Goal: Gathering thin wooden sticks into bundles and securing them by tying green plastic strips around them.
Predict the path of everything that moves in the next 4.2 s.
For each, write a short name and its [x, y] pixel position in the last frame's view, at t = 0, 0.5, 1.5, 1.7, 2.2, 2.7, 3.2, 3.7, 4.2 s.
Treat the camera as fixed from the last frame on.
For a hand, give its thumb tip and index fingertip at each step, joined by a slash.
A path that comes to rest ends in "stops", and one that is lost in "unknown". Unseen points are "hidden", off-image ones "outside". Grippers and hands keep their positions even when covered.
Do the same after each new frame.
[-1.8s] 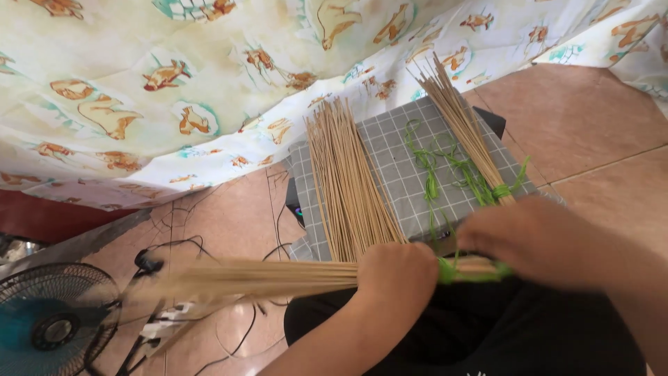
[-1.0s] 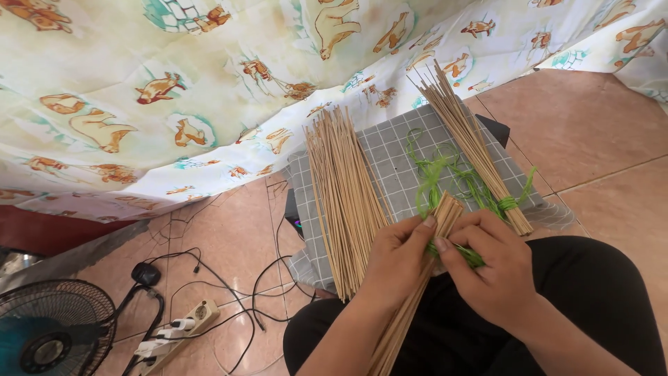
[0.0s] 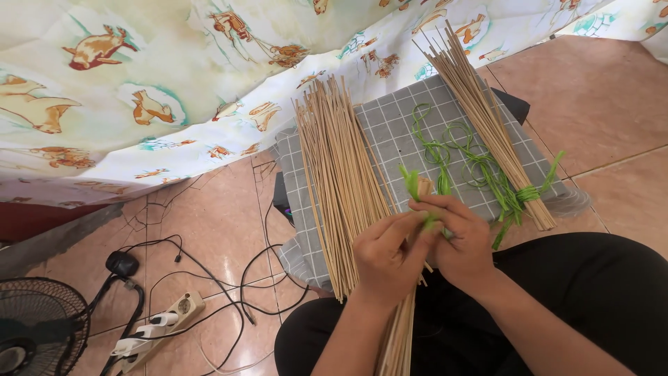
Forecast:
bundle of thin wooden sticks: [402, 319] [399, 311] [411, 301] [409, 307] [413, 313] [402, 298] [403, 292] [403, 297] [399, 287]
green plastic strip: [429, 220] [429, 234] [434, 225] [432, 226] [445, 214] [414, 219] [413, 224] [414, 224] [407, 224]
left hand: [436, 220]/[428, 214] [410, 214]/[425, 201] [423, 231]/[437, 225] [432, 234]/[439, 227] [424, 221]/[432, 212] [412, 224]/[416, 221] [409, 219]/[414, 218] [415, 218]/[419, 219] [386, 205]/[386, 188]
right hand: [422, 215]/[411, 203] [415, 220]/[410, 216] [445, 210]/[430, 209] [437, 206]/[429, 205] [434, 203]/[421, 193] [430, 218]/[432, 174] [420, 224]/[418, 214] [433, 222]/[432, 224] [446, 234]/[450, 242]

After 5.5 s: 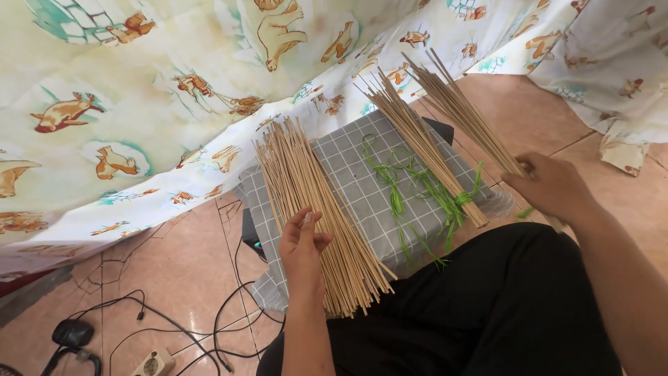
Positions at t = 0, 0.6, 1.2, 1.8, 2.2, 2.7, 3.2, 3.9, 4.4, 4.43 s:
bundle of thin wooden sticks: [478, 127] [430, 133] [420, 133] [410, 137] [416, 146] stops
green plastic strip: [524, 172] hidden hidden hidden [454, 188] stops
left hand: [309, 222]/[308, 209] [320, 220]/[320, 212] [329, 223]/[328, 216] [311, 234]/[292, 225] [310, 247]/[306, 231] [335, 250]/[329, 233] [332, 246]/[333, 231] [336, 251]/[328, 244] [339, 253]/[331, 237] [340, 251]/[332, 237]
right hand: [508, 181]/[519, 164] [447, 171]/[454, 150] [432, 175]/[443, 148] [423, 177]/[438, 147] [389, 231]/[393, 197] [358, 273]/[364, 231] [354, 272]/[363, 234] [356, 278]/[373, 227] stops

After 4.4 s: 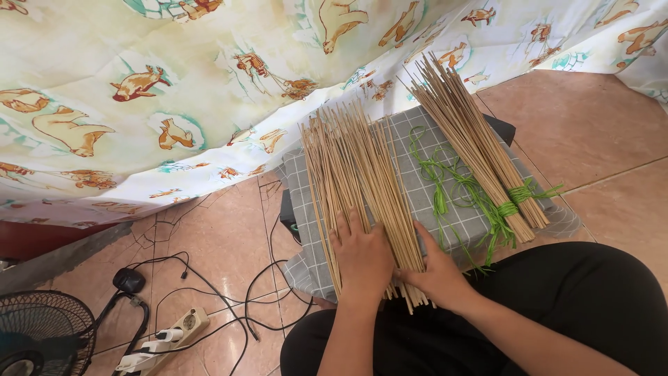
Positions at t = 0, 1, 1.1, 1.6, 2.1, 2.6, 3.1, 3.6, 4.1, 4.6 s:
bundle of thin wooden sticks: [386, 204] [393, 207] [394, 207] [397, 204] [399, 205] [393, 202] [375, 184] [426, 131] [392, 145] [387, 155]
left hand: [383, 240]/[375, 224] [382, 245]/[380, 224] [384, 245]/[382, 224] [385, 247]/[382, 223] [384, 246]/[374, 222] [409, 216]/[406, 206] [421, 226]/[420, 217] [461, 176]/[453, 172] [445, 198]/[438, 192] [437, 190]/[433, 188]
right hand: [396, 274]/[418, 221] [408, 270]/[420, 226] [406, 266]/[421, 222] [413, 263]/[424, 222] [417, 263]/[422, 222] [426, 281]/[411, 237] [431, 293]/[417, 236] [403, 254]/[401, 208] [403, 237]/[395, 198] [410, 240]/[398, 211]

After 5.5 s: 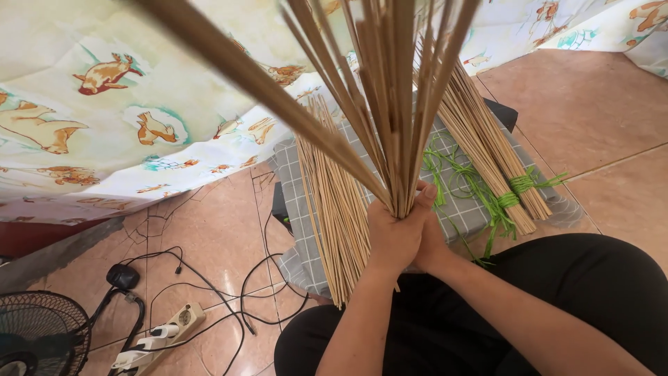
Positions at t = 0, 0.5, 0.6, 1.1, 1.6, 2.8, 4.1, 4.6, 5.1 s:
bundle of thin wooden sticks: [397, 151] [408, 152] [416, 147] [284, 172] [273, 173] [303, 276] [299, 203] [299, 229] [323, 256]
green plastic strip: [434, 169] [434, 169] [434, 169] [434, 169] [434, 169] [425, 166] [367, 187] [383, 208] [417, 222]
left hand: [434, 192]/[429, 190] [448, 201]/[439, 193] [443, 200]/[438, 191] [379, 185]/[405, 205] [366, 181]/[371, 189] [363, 229]/[363, 212] [311, 195]/[309, 185] [325, 200]/[327, 199] [374, 225]/[372, 217]
right hand: [404, 232]/[398, 215] [394, 233]/[397, 223] [394, 233]/[399, 224] [398, 238]/[395, 214] [400, 236]/[399, 217] [429, 165]/[431, 156] unknown

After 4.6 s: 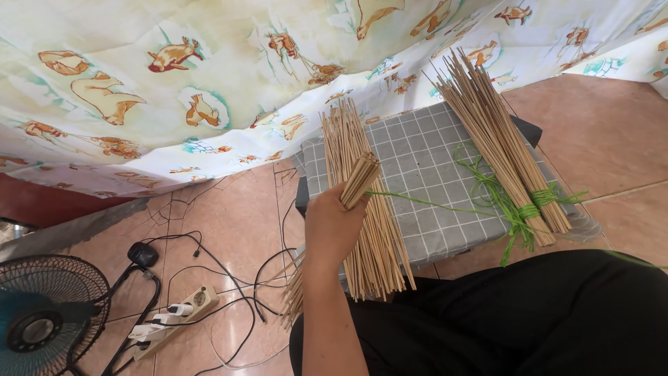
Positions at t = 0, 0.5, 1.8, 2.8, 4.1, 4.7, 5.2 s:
bundle of thin wooden sticks: [334, 225] [357, 253] [443, 236] [437, 254] [338, 255] [331, 282] [312, 283]
green plastic strip: [438, 206] [486, 220] [579, 188] outside [661, 300] outside outside
left hand: [363, 199]/[363, 198] [410, 227]/[408, 220] [460, 258]/[446, 245] [490, 269]/[488, 224] [444, 247]/[434, 252] [445, 267]/[434, 275] [430, 257]/[421, 267]

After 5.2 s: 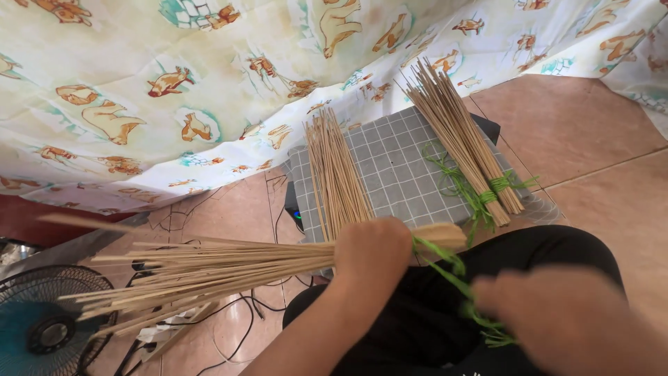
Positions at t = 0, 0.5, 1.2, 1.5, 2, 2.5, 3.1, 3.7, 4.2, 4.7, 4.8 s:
bundle of thin wooden sticks: [292, 260] [295, 263] [277, 262] [333, 277] [288, 270] [311, 277] [312, 279] [412, 279] [414, 272] [404, 282] [403, 284]
green plastic strip: [444, 261] [432, 261] [414, 247] [451, 286] [424, 240] [427, 248] [414, 233] [435, 217] [419, 211] [402, 212] [405, 217]
left hand: [391, 233]/[384, 242] [396, 242]/[390, 252] [376, 234]/[369, 241] [424, 268]/[414, 273] [388, 229]/[381, 238] [402, 249]/[390, 248] [397, 249]/[392, 244] [423, 203]/[445, 209] [407, 194]/[418, 214] [405, 198]/[411, 206] [417, 203]/[418, 207]
right hand: [497, 307]/[476, 292] [473, 340]/[470, 322] [474, 331]/[478, 324] [450, 211]/[447, 209] [480, 324]/[480, 315] [432, 289]/[421, 281] [420, 258]/[422, 264] [450, 238]/[447, 236] [427, 204]/[420, 214] [416, 213]/[403, 195] [405, 219]/[397, 200]

